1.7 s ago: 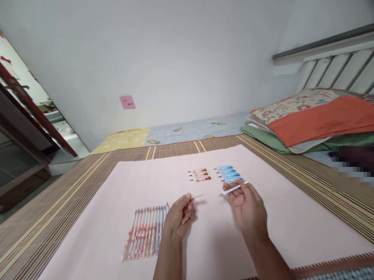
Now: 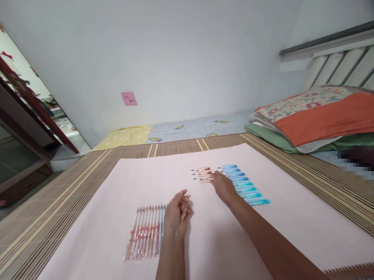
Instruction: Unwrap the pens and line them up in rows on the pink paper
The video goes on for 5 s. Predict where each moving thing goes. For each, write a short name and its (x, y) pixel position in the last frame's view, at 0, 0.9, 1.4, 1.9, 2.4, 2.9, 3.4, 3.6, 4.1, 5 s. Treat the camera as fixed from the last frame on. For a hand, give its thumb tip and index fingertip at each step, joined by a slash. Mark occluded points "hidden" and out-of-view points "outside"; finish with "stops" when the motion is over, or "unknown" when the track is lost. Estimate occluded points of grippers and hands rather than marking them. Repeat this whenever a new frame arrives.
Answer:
right hand: (212, 180)/(210, 181) (211, 180)/(209, 180) (218, 168)/(217, 175) (209, 185)/(210, 186) (221, 180)/(219, 180) (218, 182)/(217, 185) (216, 181)/(216, 183) (216, 181)/(216, 183) (221, 181)/(218, 182) (213, 180)/(216, 183)

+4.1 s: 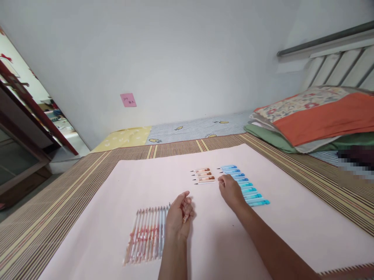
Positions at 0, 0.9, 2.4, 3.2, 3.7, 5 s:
brown pen cap: (186, 217) (187, 218) (206, 185) stops
left hand: (187, 191)/(188, 193) (188, 191)/(189, 193) (181, 190)/(188, 192) stops
right hand: (221, 182)/(218, 183) (213, 181)/(216, 184) (207, 189)/(203, 188) (215, 183)/(212, 185) (215, 182)/(212, 184) (204, 195)/(204, 192)

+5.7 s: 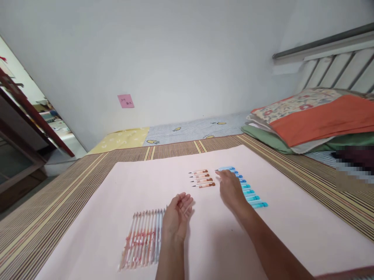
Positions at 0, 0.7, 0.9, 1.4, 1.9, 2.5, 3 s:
left hand: (179, 194)/(183, 194) (179, 194)/(183, 194) (179, 194)/(183, 194) (178, 193)/(183, 192) (214, 193)/(215, 181) (213, 184)/(208, 175) (214, 185)/(206, 175)
right hand: (223, 180)/(214, 173) (213, 177)/(207, 174) (213, 177)/(207, 176) (212, 178)/(207, 177) (210, 179)/(207, 180) (210, 181)/(206, 179) (213, 174)/(210, 175)

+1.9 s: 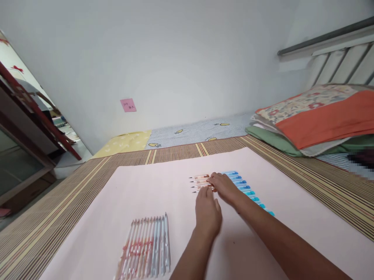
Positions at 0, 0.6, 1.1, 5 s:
pale gray pen barrel: (168, 242) (168, 242) (168, 242) (198, 243)
left hand: (215, 201)/(216, 188) (215, 190)/(210, 180) (216, 191)/(208, 180) unknown
right hand: (212, 185)/(209, 185) (212, 187)/(208, 185) (215, 179)/(212, 181) (214, 253)/(214, 250)

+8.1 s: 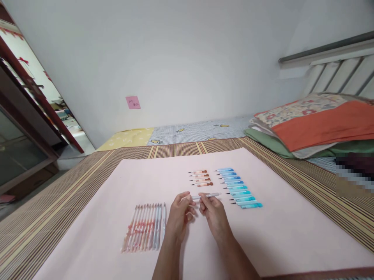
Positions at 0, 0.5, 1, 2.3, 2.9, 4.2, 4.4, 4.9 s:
pale gray pen barrel: (200, 198) (198, 198) (198, 197) (184, 191) (187, 192) (197, 197) (198, 200) (203, 192)
white pen refill: hidden hidden hidden hidden hidden (217, 196) (213, 201) (209, 188)
translucent gray pen cap: hidden hidden hidden (186, 206) (184, 209) (192, 211) (193, 213) (189, 213)
left hand: (190, 194)/(190, 195) (193, 197)/(191, 198) (189, 194)/(188, 197) (178, 192)/(184, 196) (181, 190)/(184, 200) (197, 198)/(193, 195) (200, 201)/(196, 196) (189, 199)/(186, 196)
right hand: (200, 194)/(200, 198) (200, 194)/(200, 198) (199, 194)/(199, 199) (193, 199)/(190, 201) (189, 203)/(187, 217) (208, 191)/(207, 191) (203, 198)/(200, 197) (211, 191)/(208, 191)

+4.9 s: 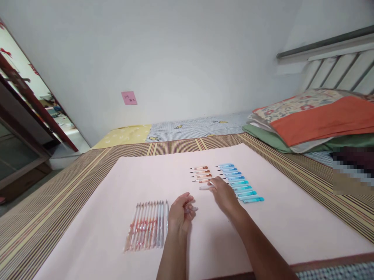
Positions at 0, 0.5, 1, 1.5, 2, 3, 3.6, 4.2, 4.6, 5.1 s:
white pen refill: (210, 184) (210, 182) (209, 182) (209, 183) (209, 183) (208, 185) (207, 185) (205, 186) stops

